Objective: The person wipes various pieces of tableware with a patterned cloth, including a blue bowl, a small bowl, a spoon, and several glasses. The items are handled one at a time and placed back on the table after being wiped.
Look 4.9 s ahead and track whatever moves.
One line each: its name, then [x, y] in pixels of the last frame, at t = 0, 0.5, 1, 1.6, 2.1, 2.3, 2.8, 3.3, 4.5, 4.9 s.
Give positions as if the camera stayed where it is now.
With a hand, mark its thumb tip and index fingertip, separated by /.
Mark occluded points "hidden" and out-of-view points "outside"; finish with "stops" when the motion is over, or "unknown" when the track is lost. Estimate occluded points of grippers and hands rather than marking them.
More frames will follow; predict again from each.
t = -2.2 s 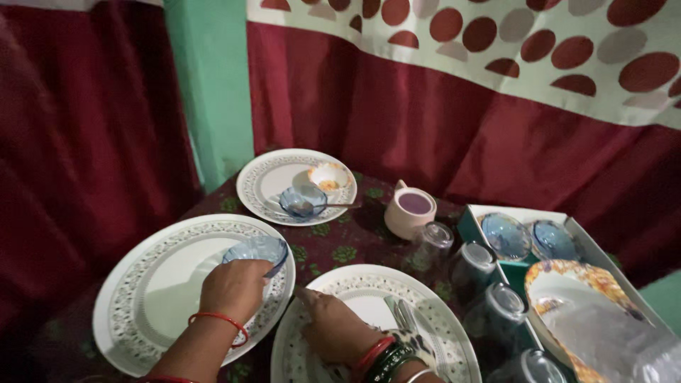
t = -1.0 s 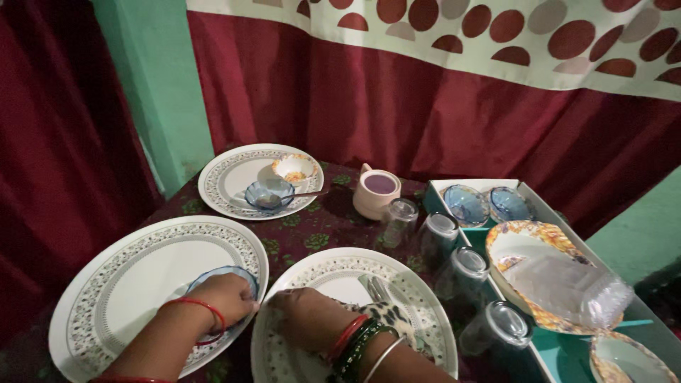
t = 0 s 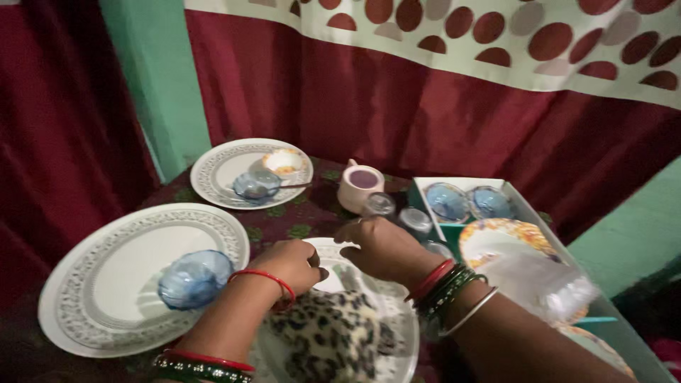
small white bowl with orange floral rim: [596, 347] [596, 347] [588, 379] [542, 330] [482, 260] [442, 289] [307, 317] [248, 317] [271, 216] [279, 200]
leopard-print cloth: [325, 334] [325, 334] [325, 334] [325, 334] [325, 334] [325, 334] [335, 340] [327, 348] [369, 185] [345, 215]
left hand: [325, 277]/[314, 272] [432, 295]/[409, 285] [456, 312]/[429, 303] [465, 281]/[434, 287] [420, 214]/[437, 199] [355, 230]/[375, 215] [227, 254]/[263, 227] [179, 252]/[228, 228] [203, 155]/[284, 160] [238, 182]/[281, 171]
right hand: [346, 254]/[341, 243] [474, 302]/[455, 306] [511, 352]/[516, 350] [496, 280]/[478, 266] [416, 216]/[412, 198] [397, 231]/[395, 226] [364, 365]/[333, 345] [336, 374]/[303, 289] [339, 176]/[395, 166] [330, 163]/[348, 161]

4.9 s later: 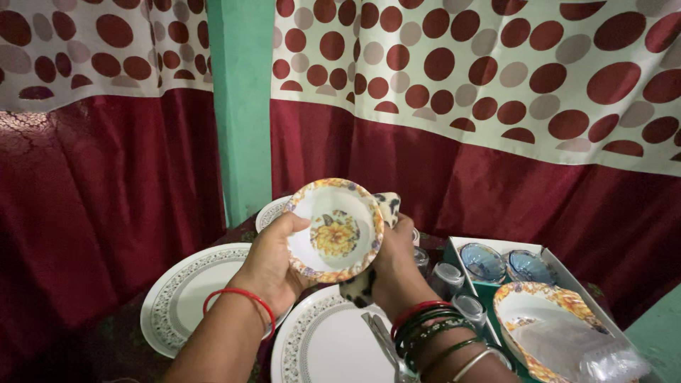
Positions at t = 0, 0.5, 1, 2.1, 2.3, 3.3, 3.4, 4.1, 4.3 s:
small white bowl with orange floral rim: [333, 230] [342, 222] [356, 240] [375, 234] [383, 212] [380, 193] [374, 201] [386, 218] [384, 211]
leopard-print cloth: [375, 250] [404, 201] [474, 238] [536, 226] [525, 226] [505, 215] [520, 206] [566, 213] [510, 235]
left hand: [302, 220]/[329, 215] [313, 192]/[337, 196] [344, 193]/[366, 211] [366, 180]/[379, 195] [366, 175]/[377, 187] [361, 152]/[380, 173] [359, 155]/[381, 181] [386, 168]/[394, 182] [378, 172]/[381, 188]
right hand: [365, 212]/[380, 212] [355, 232]/[369, 184] [367, 258]/[344, 233] [390, 251]/[366, 233] [382, 260]/[359, 220] [361, 252]/[354, 200] [379, 251]/[352, 221] [393, 240]/[379, 215] [370, 290]/[365, 239]

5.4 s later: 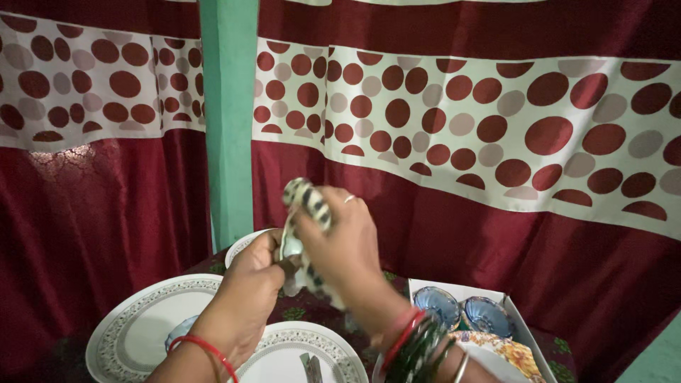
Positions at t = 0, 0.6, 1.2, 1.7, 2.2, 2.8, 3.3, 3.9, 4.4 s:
small white bowl with orange floral rim: [293, 245] [301, 231] [296, 226] [281, 245] [262, 252] [245, 241] [255, 223] [265, 261] [250, 238]
leopard-print cloth: [309, 218] [331, 222] [310, 264] [314, 246] [261, 286] [250, 325] [277, 290] [261, 233] [250, 243]
left hand: [295, 265]/[308, 244] [297, 241]/[306, 223] [291, 242]/[296, 224] [257, 210]/[295, 227] [248, 229]/[283, 238] [221, 221]/[260, 214] [244, 194]/[263, 199] [247, 207]/[285, 216] [230, 208]/[270, 205]
right hand: [300, 208]/[309, 194] [318, 186]/[323, 179] [332, 227]/[317, 231] [302, 214]/[305, 209] [267, 286]/[253, 256] [240, 288]/[224, 256] [265, 261]/[246, 240] [265, 229]/[251, 186] [246, 258]/[257, 215]

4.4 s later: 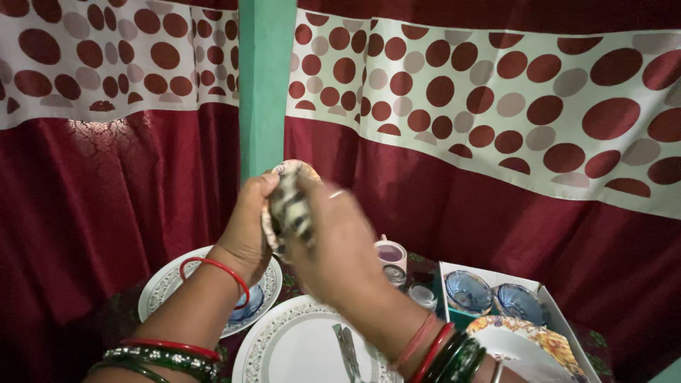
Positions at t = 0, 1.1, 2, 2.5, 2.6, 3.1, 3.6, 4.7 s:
small white bowl with orange floral rim: [289, 206] [315, 201] [323, 215] [327, 207] [331, 200] [314, 183] [294, 175] [328, 212]
leopard-print cloth: [292, 211] [396, 237] [348, 250] [352, 237] [359, 235] [340, 182] [292, 248] [324, 278]
left hand: [272, 175]/[309, 175] [283, 165]/[302, 176] [325, 211]/[339, 206] [328, 207]/[337, 203] [326, 203]/[337, 198] [323, 174]/[335, 168] [291, 186]/[300, 179] [297, 187]/[332, 200]
right hand: [287, 226]/[299, 183] [361, 201]/[363, 181] [350, 183]/[358, 181] [345, 171]/[356, 170] [350, 163]/[361, 161] [334, 167]/[350, 158] [313, 185]/[291, 194] [297, 249]/[299, 210]

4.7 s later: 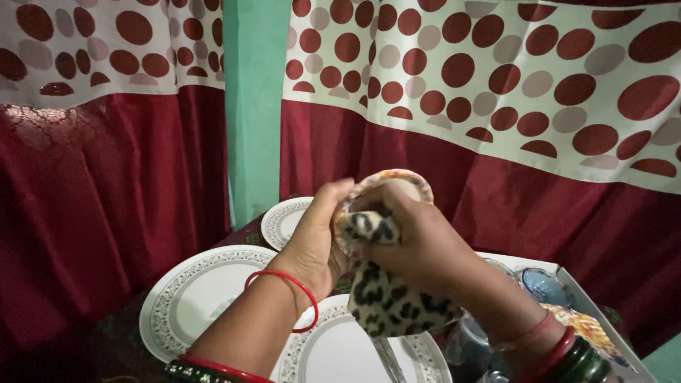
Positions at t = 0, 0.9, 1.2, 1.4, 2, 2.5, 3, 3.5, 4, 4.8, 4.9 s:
small white bowl with orange floral rim: [383, 207] [343, 276] [338, 266] [325, 248] [323, 173] [353, 151] [428, 160] [452, 141] [418, 133] [389, 106] [392, 110]
leopard-print cloth: [392, 282] outside outside outside [340, 180] [348, 200] [546, 193] [538, 154] [498, 146] [399, 199] [414, 192]
steel spoon: [392, 360] [372, 338] [392, 315] [407, 329] stops
left hand: [350, 180]/[383, 193] [332, 261]/[340, 270] [328, 252]/[333, 253] [316, 231]/[323, 234] [320, 127]/[343, 134] [348, 115]/[355, 111] [414, 116]/[411, 139] [463, 113]/[481, 102] [430, 126]/[434, 107] [390, 133]/[388, 111] [394, 125]/[394, 106]
right hand: [357, 252]/[353, 207] [395, 381]/[388, 368] [406, 352]/[412, 345] [400, 344]/[406, 335] [324, 186]/[342, 141] [351, 222]/[350, 172] [481, 173]/[451, 132] [467, 114]/[478, 85] [437, 74]/[454, 61] [424, 102]/[387, 110] [437, 96]/[395, 111]

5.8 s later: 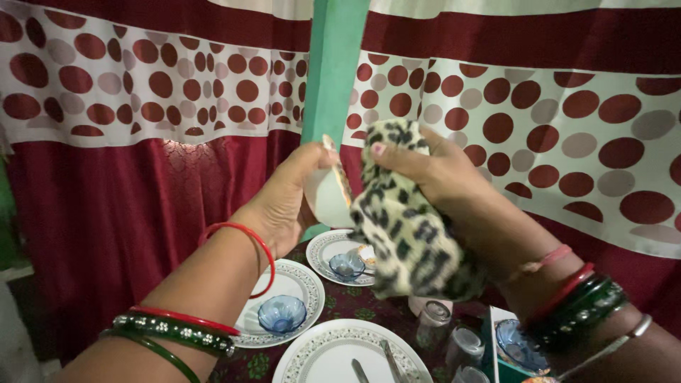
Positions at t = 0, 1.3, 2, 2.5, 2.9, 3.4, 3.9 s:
small white bowl with orange floral rim: [330, 187] [319, 210] [280, 232] [295, 275] [327, 293] [314, 304] [306, 301]
leopard-print cloth: [406, 221] [398, 238] [356, 341] outside stops
steel spoon: [393, 362] [393, 362] [393, 362] [393, 362] [393, 362] [393, 362] [351, 318]
left hand: [331, 153]/[344, 162] [311, 163]/[338, 187] [264, 192]/[283, 201] [277, 239]/[305, 244] [279, 264]/[292, 279] [285, 300]/[281, 314] [319, 298]/[320, 309]
right hand: [377, 150]/[382, 152] [325, 256]/[308, 208] [336, 367]/[328, 320] [308, 309]/[309, 297] [332, 316]/[342, 308] [320, 329]/[327, 312] [371, 348]/[371, 341]

